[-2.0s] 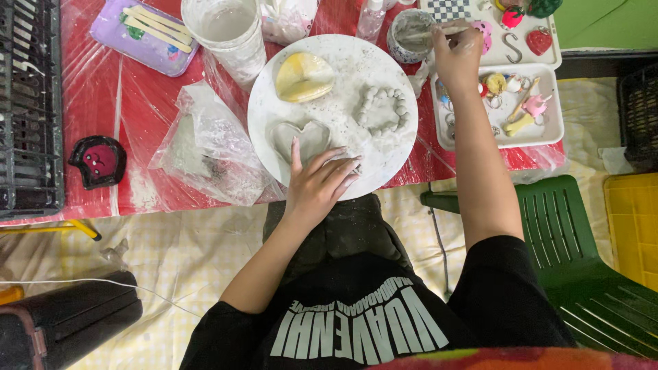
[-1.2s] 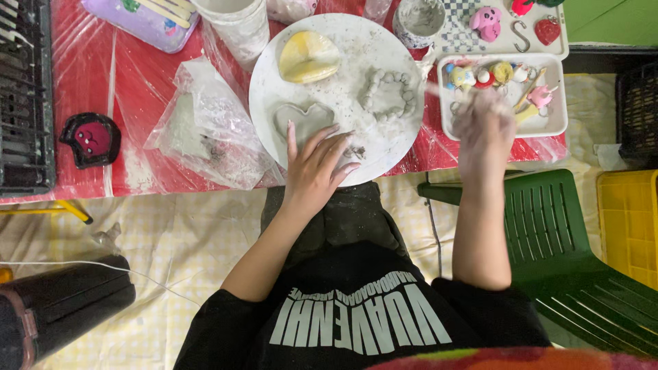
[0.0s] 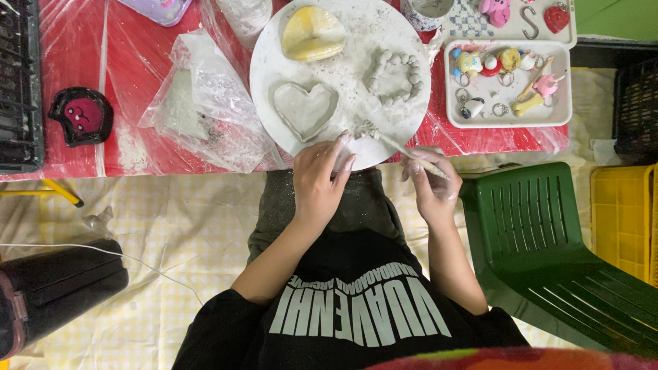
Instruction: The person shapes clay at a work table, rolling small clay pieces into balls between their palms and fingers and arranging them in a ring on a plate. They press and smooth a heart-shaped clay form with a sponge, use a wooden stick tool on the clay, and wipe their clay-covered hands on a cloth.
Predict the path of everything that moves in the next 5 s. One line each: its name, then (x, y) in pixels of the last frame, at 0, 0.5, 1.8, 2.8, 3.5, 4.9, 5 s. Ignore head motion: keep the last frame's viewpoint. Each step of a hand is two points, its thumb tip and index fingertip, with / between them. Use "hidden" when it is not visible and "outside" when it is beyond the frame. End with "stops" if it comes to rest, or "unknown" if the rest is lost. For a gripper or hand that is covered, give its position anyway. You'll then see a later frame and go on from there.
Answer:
wooden stick tool: (408, 153) (394, 161) (398, 154) (401, 158) (430, 151) (391, 35) (391, 35)
left hand: (352, 158)/(344, 136) (355, 151)/(346, 125) (344, 142)/(352, 120) (383, 141)/(377, 115) (370, 139)/(366, 118) (365, 144)/(363, 120) (363, 144)/(362, 120)
right hand: (412, 163)/(410, 153) (397, 169)/(401, 159) (403, 163)/(405, 155) (408, 171)/(404, 162) (448, 161)/(451, 154) (383, 143)/(373, 121) (378, 140)/(371, 122)

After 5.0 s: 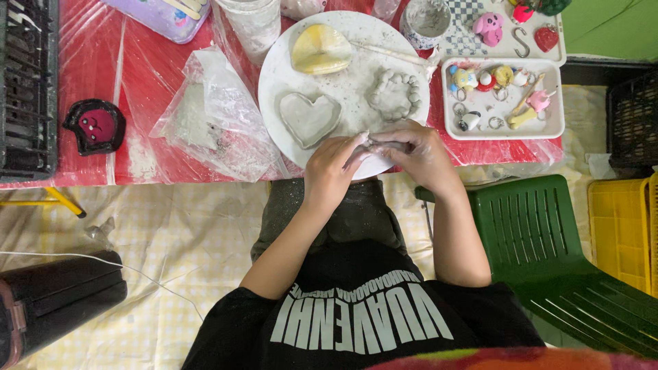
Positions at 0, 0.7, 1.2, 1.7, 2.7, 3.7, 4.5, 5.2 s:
small gray clay lump: (367, 142) (363, 144) (348, 161) (343, 156) (355, 120) hidden hidden hidden
left hand: (364, 156)/(364, 132) (360, 164)/(354, 131) (328, 121)/(350, 101) (330, 119)/(348, 96) (323, 116)/(332, 90) (306, 122)/(315, 81) (305, 100)/(337, 68) (295, 95)/(327, 61)
right hand: (379, 151)/(373, 134) (374, 154)/(369, 135) (347, 167)/(353, 150) (343, 162)/(348, 142) (365, 151)/(366, 113) (334, 163)/(323, 93) (305, 186)/(288, 99) (347, 168)/(315, 93)

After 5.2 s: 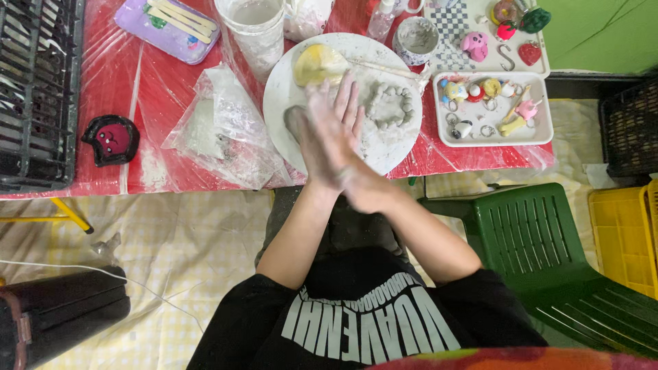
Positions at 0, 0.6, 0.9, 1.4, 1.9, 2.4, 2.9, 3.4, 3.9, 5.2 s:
small gray clay lump: hidden hidden hidden hidden (355, 167) (364, 151) (352, 153) stops
crumpled white wiping cloth: (426, 76) (426, 76) (426, 76) (426, 76) (426, 76) (426, 76) (426, 76) (440, 110) (427, 144) (448, 111)
left hand: (297, 109)/(327, 78) (303, 112)/(313, 78) (325, 120)/(316, 80) (326, 110)/(349, 79) (337, 126)/(355, 109) (340, 126)/(337, 103) (326, 111)/(327, 84) (398, 150)/(404, 103) (406, 153)/(429, 133) outside
right hand: (346, 172)/(315, 104) (371, 160)/(342, 82) (398, 131)/(369, 69) (317, 159)/(302, 102) (366, 186)/(359, 163) (372, 161)/(370, 138) (418, 99)/(422, 87) (443, 123)/(447, 112) (427, 153)/(419, 142) (442, 108)/(441, 96)

